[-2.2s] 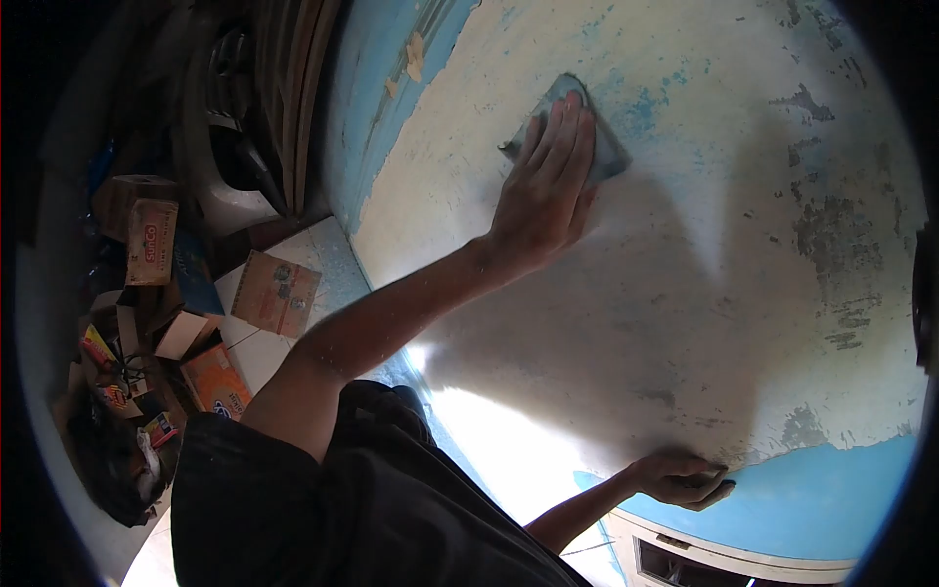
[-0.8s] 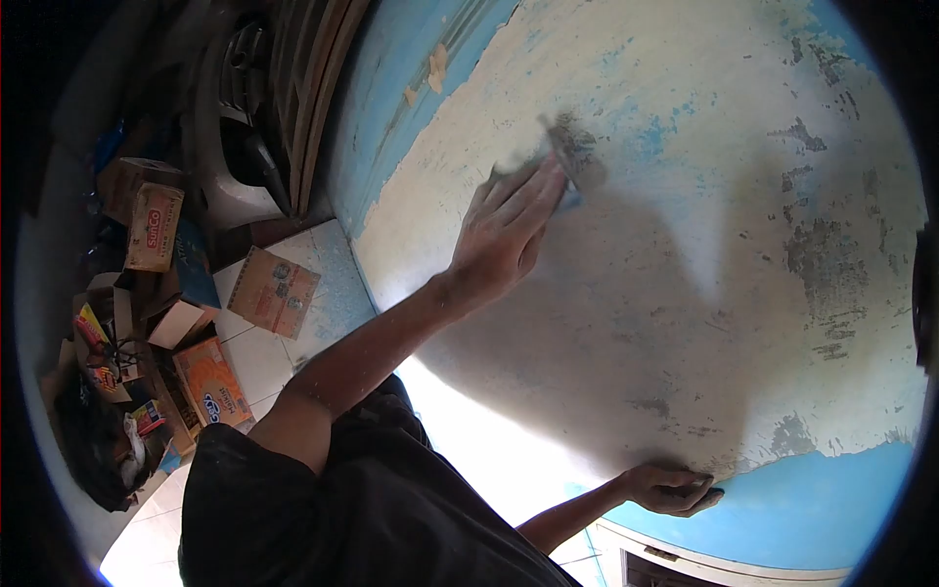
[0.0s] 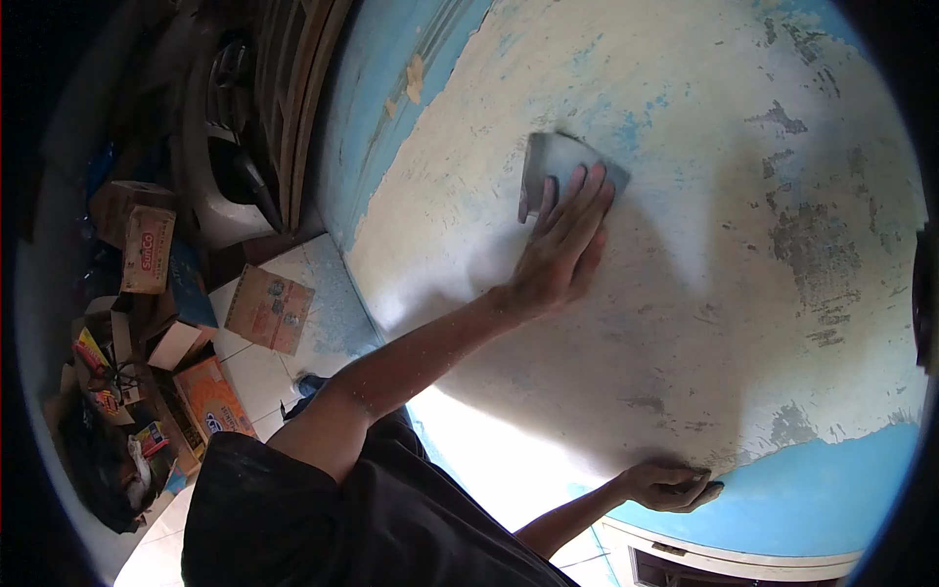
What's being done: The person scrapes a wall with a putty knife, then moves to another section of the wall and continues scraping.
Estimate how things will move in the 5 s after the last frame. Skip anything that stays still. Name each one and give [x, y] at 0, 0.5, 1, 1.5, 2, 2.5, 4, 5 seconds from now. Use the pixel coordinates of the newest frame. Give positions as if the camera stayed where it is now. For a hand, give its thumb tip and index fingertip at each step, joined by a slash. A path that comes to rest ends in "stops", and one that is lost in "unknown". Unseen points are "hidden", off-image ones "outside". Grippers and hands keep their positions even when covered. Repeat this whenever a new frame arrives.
folded gray sandpaper: [572, 179] [577, 123] [587, 174] [594, 188] [599, 168] [622, 157] [602, 192] [652, 156]
left hand: [607, 247]/[598, 185] [608, 190]/[609, 130] [614, 220]/[626, 169] [611, 237]/[628, 188] [622, 220]/[635, 168] [650, 194]/[649, 137] [633, 229]/[640, 179] [685, 205]/[674, 144]
right hand: [693, 480]/[712, 474] [690, 479]/[710, 476] [692, 479]/[710, 477] [690, 480]/[710, 484] [690, 510]/[704, 518] [647, 478]/[709, 522] stops

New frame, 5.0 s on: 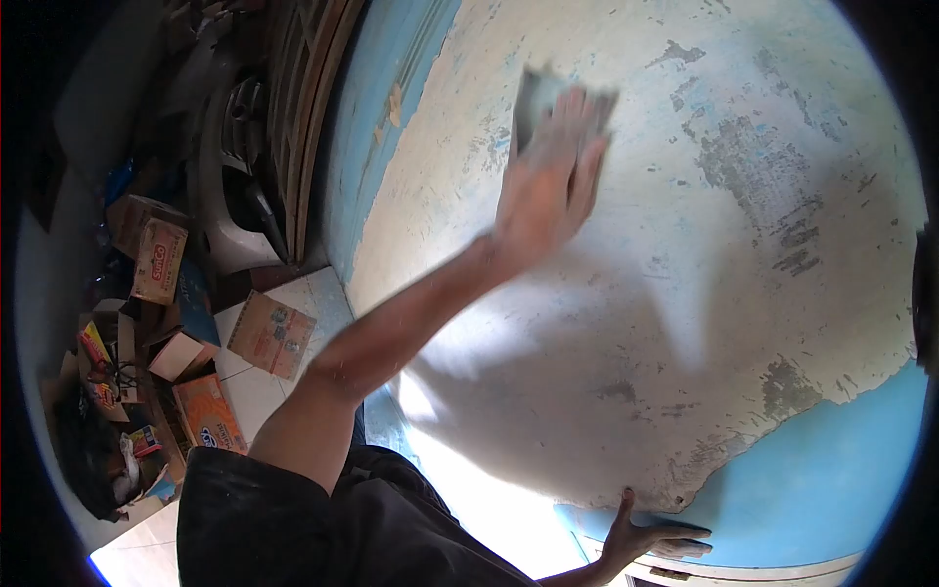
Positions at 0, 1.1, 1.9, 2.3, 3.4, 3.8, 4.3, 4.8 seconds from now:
folded gray sandpaper: [560, 117] [542, 102] [505, 164] [500, 180] [492, 140] [480, 130] [517, 146] [547, 176]
left hand: [600, 154]/[583, 105] [581, 150]/[565, 97] [529, 190]/[515, 149] [522, 204]/[511, 159] [521, 170]/[496, 129] [513, 161]/[493, 127] [546, 178]/[529, 137] [571, 221]/[568, 169]

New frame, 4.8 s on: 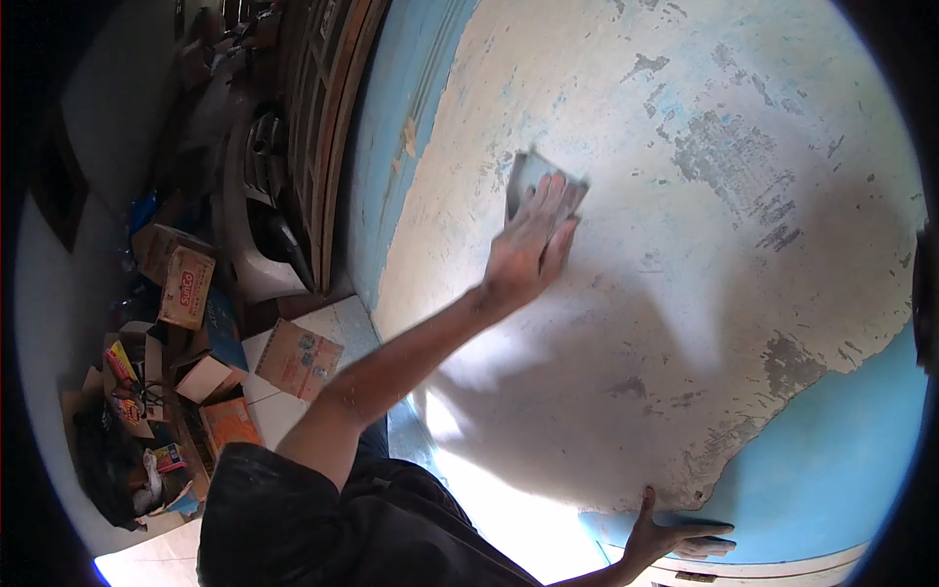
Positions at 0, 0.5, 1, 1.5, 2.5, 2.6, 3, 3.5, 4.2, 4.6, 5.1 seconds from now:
folded gray sandpaper: [544, 191] [532, 143] [516, 125] [529, 137] [492, 106] [489, 82] [493, 79] [492, 100] [502, 77] [542, 71] [540, 152]
left hand: [569, 230]/[562, 183] [567, 182]/[555, 139] [548, 158]/[531, 118] [557, 181]/[558, 138] [513, 140]/[503, 90] [512, 122]/[500, 72] [512, 117]/[507, 70] [509, 134]/[507, 88] [525, 115]/[521, 72] [557, 112]/[560, 76] [547, 193]/[555, 154]
right hand: [650, 486]/[731, 531] [652, 486]/[732, 529] [651, 486]/[731, 530] [668, 483]/[734, 527] [693, 407]/[735, 428] [692, 408]/[735, 425] [694, 411]/[730, 417] [694, 409]/[729, 415] [696, 408]/[736, 428] [694, 410]/[735, 433] [688, 445]/[737, 466]

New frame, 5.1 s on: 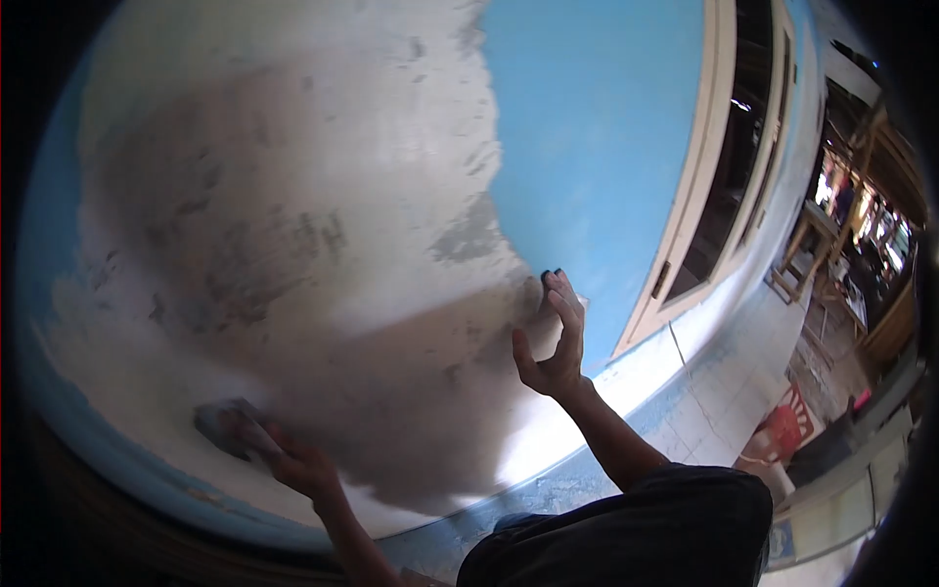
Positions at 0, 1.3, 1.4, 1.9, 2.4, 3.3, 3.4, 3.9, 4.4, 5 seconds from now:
folded gray sandpaper: [232, 427] [276, 421] [252, 415] [293, 395] [325, 396] [362, 413] [370, 417] [323, 442] [297, 445] [338, 409]
left hand: [269, 428]/[235, 413] [316, 406]/[269, 406] [300, 399]/[247, 401] [348, 392]/[298, 379] [368, 387]/[323, 378] [402, 411]/[364, 403] [403, 415]/[372, 403] [358, 436]/[328, 428] [330, 432]/[294, 429] [390, 401]/[352, 392]
right hand: [520, 328]/[553, 291] [554, 307]/[572, 280] stops

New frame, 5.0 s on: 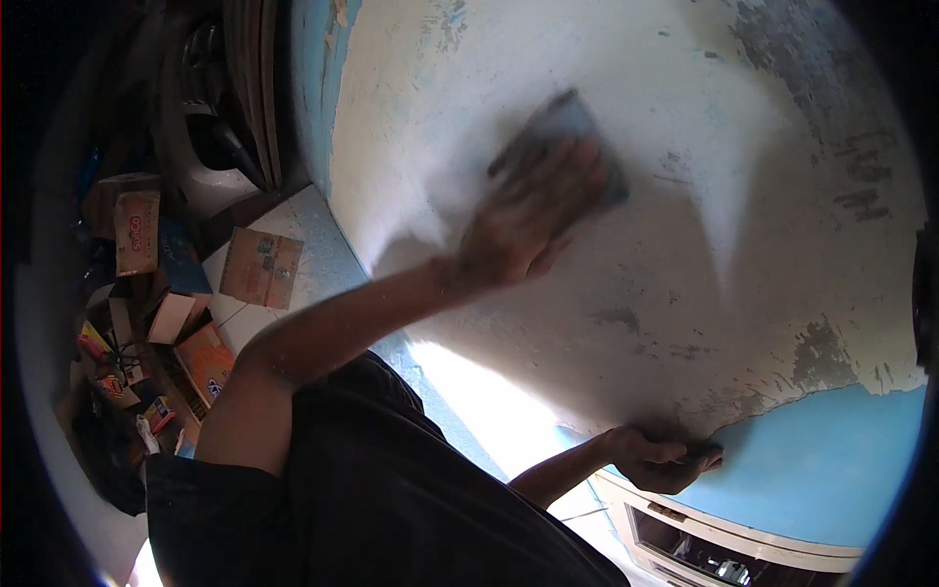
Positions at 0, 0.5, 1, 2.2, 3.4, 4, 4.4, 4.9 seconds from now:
folded gray sandpaper: [562, 157] [575, 241] [454, 369] [409, 360] [558, 211] [611, 195] [610, 254] [598, 276]
left hand: [579, 234]/[604, 182] [575, 298]/[610, 264] [443, 384]/[439, 357] [414, 417]/[413, 343] [590, 269]/[608, 199] [612, 249]/[659, 218] [620, 303]/[654, 266] [607, 326]/[638, 291]
right hand: [685, 455]/[710, 458] [682, 454]/[703, 456] [508, 429]/[534, 355] [409, 384]/[417, 373] [697, 429]/[718, 449] [699, 487]/[715, 506] [686, 479]/[703, 495] [685, 482]/[700, 494]

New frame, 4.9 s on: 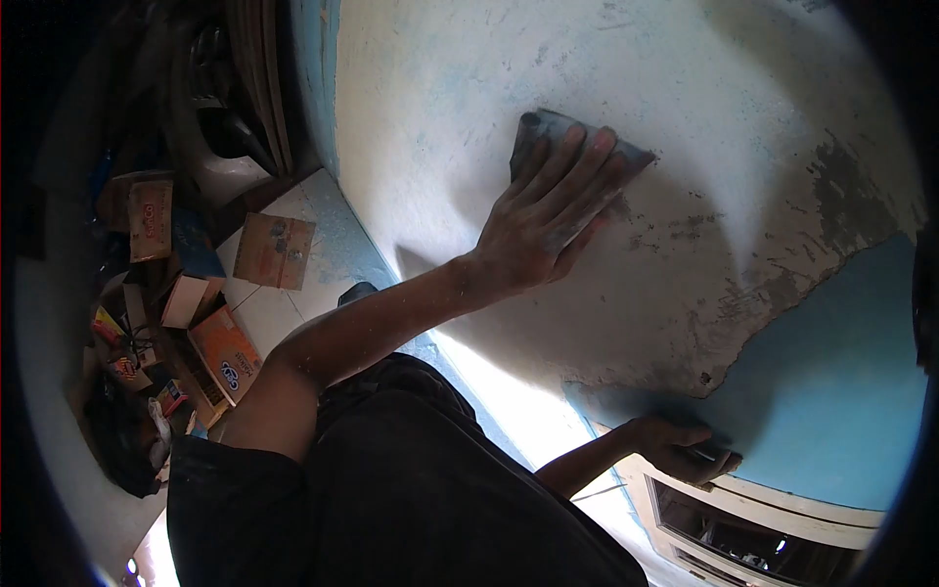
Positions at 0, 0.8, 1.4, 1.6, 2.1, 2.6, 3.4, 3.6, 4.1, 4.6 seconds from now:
folded gray sandpaper: [577, 160] [592, 154] [566, 181] [578, 141] [570, 183] [563, 197] [548, 186] [557, 144] [549, 134] [551, 184]
left hand: [598, 225]/[620, 166] [608, 227]/[638, 175] [566, 237]/[605, 201] [585, 209]/[625, 162] [575, 233]/[613, 198] [573, 242]/[606, 206] [553, 228]/[587, 192] [559, 194]/[593, 152] [562, 187]/[589, 141] [567, 236]/[592, 192]

